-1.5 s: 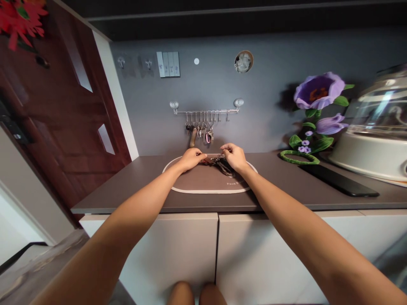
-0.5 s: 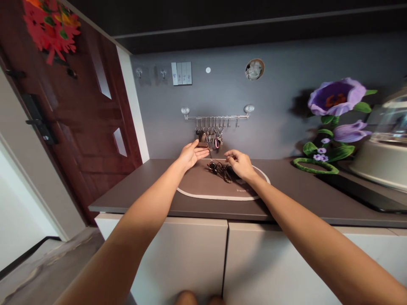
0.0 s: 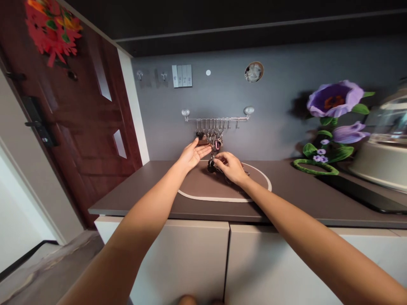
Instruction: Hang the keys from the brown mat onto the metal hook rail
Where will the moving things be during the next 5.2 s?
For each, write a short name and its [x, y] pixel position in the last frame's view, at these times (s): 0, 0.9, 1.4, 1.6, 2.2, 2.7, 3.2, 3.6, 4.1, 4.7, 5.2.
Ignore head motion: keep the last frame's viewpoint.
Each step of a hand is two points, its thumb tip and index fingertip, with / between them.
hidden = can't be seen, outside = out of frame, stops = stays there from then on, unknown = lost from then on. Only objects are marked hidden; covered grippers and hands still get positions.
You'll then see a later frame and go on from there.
black key with brown leather tag: [211, 159] [226, 157] [235, 153] [235, 153] [227, 135] [226, 135] [225, 137] stops
left hand: [198, 138]/[205, 141] [204, 149]/[208, 151] [227, 167]/[225, 170] [226, 166]/[224, 171] [216, 161]/[216, 165] [216, 161]/[214, 166] [215, 161]/[214, 166] [217, 162]/[217, 165] [219, 167]/[221, 168] [217, 167]/[219, 167] [216, 163]/[217, 164]
right hand: [216, 160]/[216, 159] [231, 149]/[230, 151] [240, 142]/[238, 146] [239, 141]/[240, 145] [230, 126]/[230, 128] [230, 127]/[229, 127] [228, 133]/[226, 133] [228, 133]/[228, 135] [233, 152]/[232, 151] [228, 167]/[228, 169] [227, 164]/[228, 166]

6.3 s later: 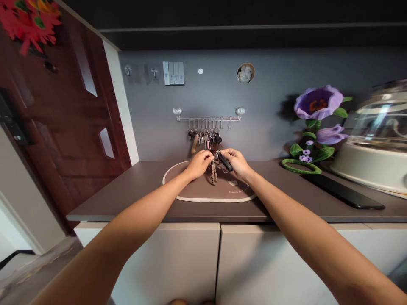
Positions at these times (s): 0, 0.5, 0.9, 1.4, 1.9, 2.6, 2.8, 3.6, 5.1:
black car fob with braided loop: [223, 163] [221, 167] [214, 165] [216, 166] [219, 163] [230, 140] [228, 137] [225, 140] [224, 142]
left hand: [213, 157]/[214, 160] [213, 151]/[212, 153] [211, 148]/[210, 150] [213, 149]/[212, 151] [212, 150]/[212, 152] [211, 156]/[213, 158] [211, 156]/[212, 160] [210, 157]/[212, 160] [212, 163]/[213, 163]
right hand: [221, 150]/[221, 154] [219, 159]/[219, 158] [219, 153]/[218, 152] [217, 152]/[217, 153] [220, 149]/[221, 152] [229, 123]/[228, 129] [228, 121]/[227, 127] [228, 128]/[226, 131] [230, 163]/[232, 168]

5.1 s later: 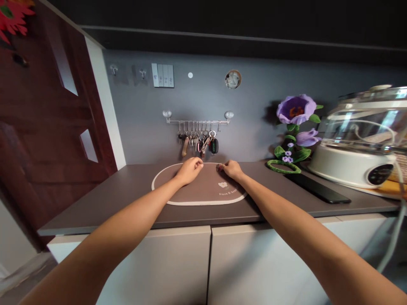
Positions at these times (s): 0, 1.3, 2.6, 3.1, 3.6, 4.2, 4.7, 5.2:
key with red tag: [220, 167] [206, 163] [205, 165] [209, 166] [221, 150] [223, 137] [222, 139] [220, 136]
left hand: [202, 165]/[203, 165] [204, 163]/[204, 163] [203, 157]/[202, 159] [205, 160]/[206, 160] [201, 161]/[202, 164] [200, 162]/[201, 164] [197, 161]/[196, 156] [202, 168]/[190, 139]
right hand: [220, 165]/[222, 169] [210, 159]/[211, 162] [207, 161]/[206, 161] [209, 159]/[210, 161] [220, 142]/[221, 145] [223, 131]/[223, 130] [225, 137]/[224, 136] [216, 159]/[230, 139]

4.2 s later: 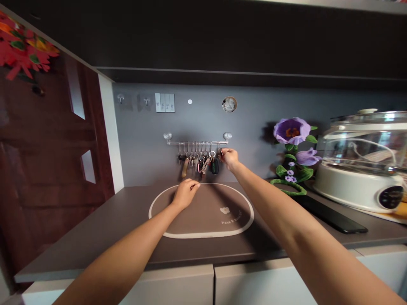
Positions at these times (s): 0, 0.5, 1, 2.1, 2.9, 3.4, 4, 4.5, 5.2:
black car fob with braided loop: [214, 166] [214, 166] [214, 166] [214, 166] [209, 166] [208, 168] [207, 171] [220, 200] [216, 202]
key with red tag: [222, 158] [221, 160] [218, 158] [218, 158] [211, 157] [208, 162] [204, 169] [214, 202] hidden
key bunch with tan strap and pink ring: [192, 164] [192, 164] [192, 164] [192, 164] [197, 163] [196, 166] [195, 170] [178, 200] [177, 200]
left hand: [199, 184]/[200, 187] [196, 183]/[195, 177] [201, 193]/[189, 162] unknown
right hand: [222, 152]/[221, 151] [223, 157]/[223, 156] [215, 183]/[229, 161] [219, 163]/[223, 159] [215, 153]/[211, 154] unknown

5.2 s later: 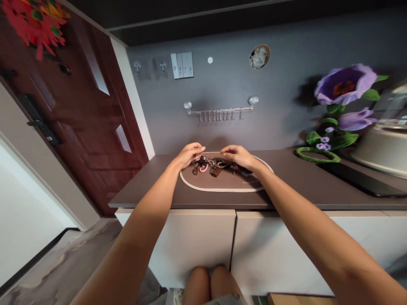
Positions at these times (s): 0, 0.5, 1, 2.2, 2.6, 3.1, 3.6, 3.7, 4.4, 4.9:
small black-headed key: hidden hidden hidden [202, 158] [202, 157] [200, 157] [197, 155] [197, 154] [198, 150] [201, 147]
left hand: [205, 149]/[200, 151] [190, 139]/[189, 157] [192, 135]/[192, 149] [201, 163]/[201, 158] [199, 158]/[201, 159] [198, 153]/[199, 155] [196, 148]/[197, 150] [197, 148]/[197, 150] [195, 149]/[196, 151] [196, 150]/[197, 154]
right hand: [224, 153]/[222, 153] [236, 137]/[236, 156] [230, 133]/[229, 152] [204, 156]/[202, 155] [205, 156]/[202, 155] [203, 154]/[200, 152] [198, 154]/[200, 154] [198, 153]/[200, 153] [201, 148]/[200, 149] [202, 144]/[203, 145]

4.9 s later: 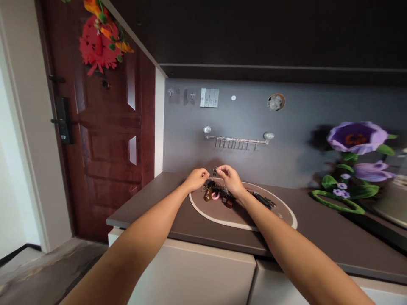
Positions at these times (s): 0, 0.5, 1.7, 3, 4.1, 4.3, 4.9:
small black-headed key: [215, 172] [217, 149] stops
left hand: [210, 175]/[209, 178] [208, 173]/[208, 178] [204, 173]/[205, 177] [211, 186]/[213, 186] [212, 171]/[210, 172] [213, 172]/[211, 173] [213, 175]/[213, 176]
right hand: [218, 169]/[217, 171] [219, 148]/[219, 149] [217, 157]/[219, 155] [218, 183]/[215, 182] [213, 177]/[212, 175] [214, 176]/[213, 176] [217, 175]/[216, 176]

